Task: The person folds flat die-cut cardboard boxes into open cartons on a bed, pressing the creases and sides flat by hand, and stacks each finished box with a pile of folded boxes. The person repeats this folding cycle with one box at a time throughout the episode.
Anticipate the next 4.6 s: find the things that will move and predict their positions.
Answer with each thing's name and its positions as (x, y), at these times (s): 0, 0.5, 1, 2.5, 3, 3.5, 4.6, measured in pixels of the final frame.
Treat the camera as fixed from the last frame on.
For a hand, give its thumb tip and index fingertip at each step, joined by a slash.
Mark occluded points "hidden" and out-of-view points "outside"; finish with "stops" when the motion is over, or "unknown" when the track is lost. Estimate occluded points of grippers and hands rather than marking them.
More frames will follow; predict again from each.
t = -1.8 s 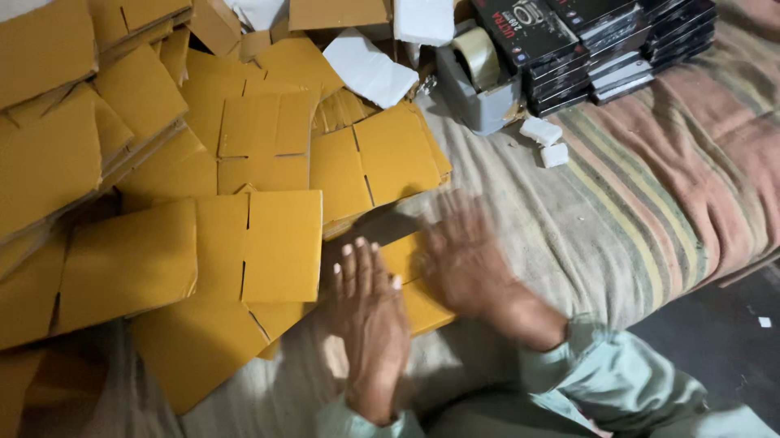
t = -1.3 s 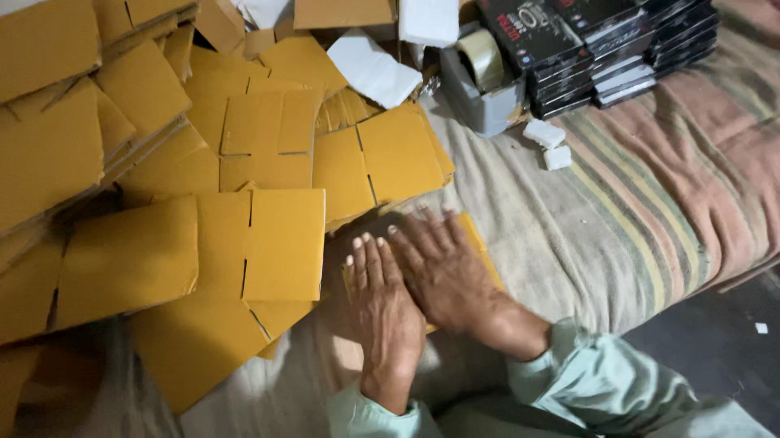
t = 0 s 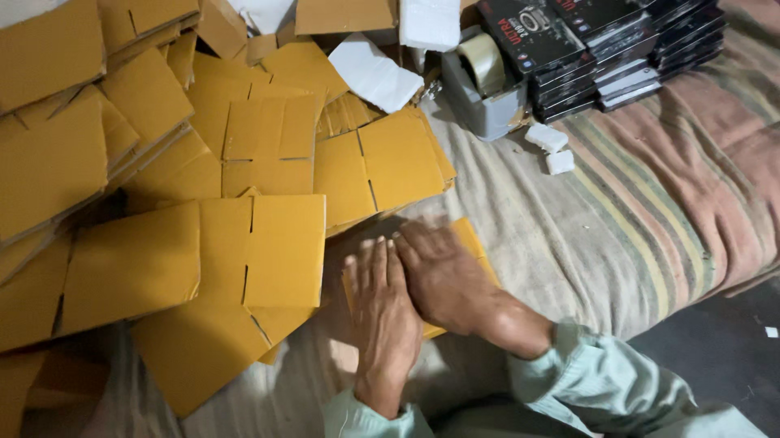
small yellow cardboard box: (420, 285) (422, 287) (422, 285) (413, 277) (426, 327) (433, 274) (424, 282)
left hand: (398, 279)/(380, 242) (423, 302)/(391, 256) (426, 331)/(401, 278) (385, 286)/(369, 251) (401, 362)/(392, 330) (381, 315)/(355, 286) (388, 319)/(375, 290)
right hand: (411, 275)/(399, 229) (430, 345)/(407, 262) (439, 314)/(421, 266) (432, 262)/(425, 219) (472, 331)/(486, 254) (495, 318)/(497, 222) (466, 274)/(461, 250)

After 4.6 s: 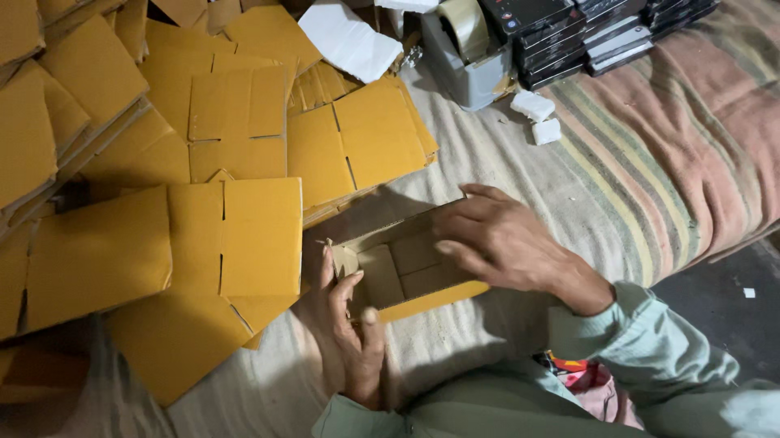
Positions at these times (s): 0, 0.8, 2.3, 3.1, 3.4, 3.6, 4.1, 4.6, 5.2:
left hand: (371, 302)/(359, 273) (365, 283)/(325, 256) (332, 306)/(343, 262) (340, 302)/(349, 264) (376, 274)/(354, 248) (399, 247)/(377, 219) (376, 232)/(364, 240) stops
right hand: (450, 253)/(446, 229) (454, 254)/(462, 209) (344, 295)/(342, 242) (369, 291)/(367, 238) (425, 263)/(429, 214) (410, 248)/(410, 204) (406, 237)/(417, 216) (413, 238)/(418, 200) (401, 230)/(416, 224)

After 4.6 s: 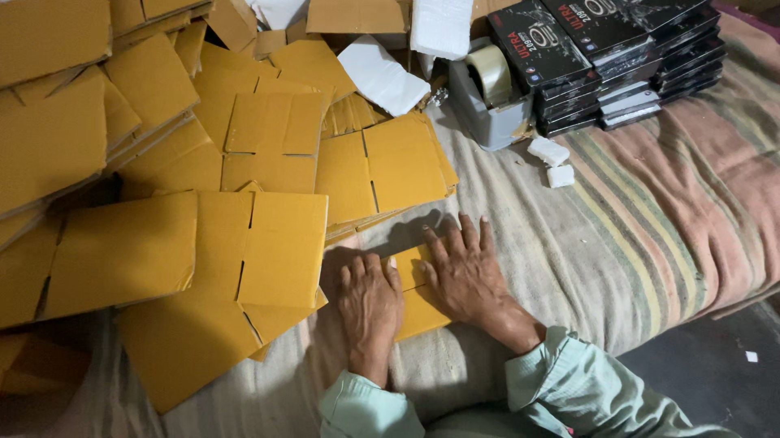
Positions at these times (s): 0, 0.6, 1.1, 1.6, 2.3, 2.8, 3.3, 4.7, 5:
left hand: (391, 261)/(376, 266) (388, 256)/(380, 263) (395, 248)/(384, 259) (396, 255)/(394, 258) (393, 254)/(387, 260) stops
right hand: (424, 264)/(432, 228) (412, 256)/(427, 251) (403, 257)/(418, 255) (400, 262)/(411, 254) (400, 258)/(416, 253) (398, 260)/(410, 252) (396, 263)/(407, 253) (408, 258)/(422, 253) (399, 258)/(413, 253)

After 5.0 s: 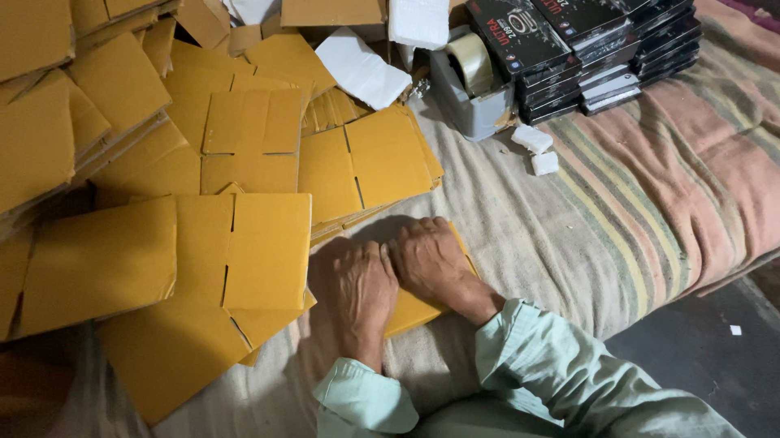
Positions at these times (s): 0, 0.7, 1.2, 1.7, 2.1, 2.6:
left hand: (384, 248)/(378, 256) (380, 249)/(371, 259) (373, 259)/(358, 250) (384, 272)/(359, 247) (386, 271)/(360, 251) (379, 271)/(360, 250)
right hand: (389, 254)/(403, 248) (393, 259)/(408, 248) (408, 252)/(417, 221) (424, 262)/(423, 224) stops

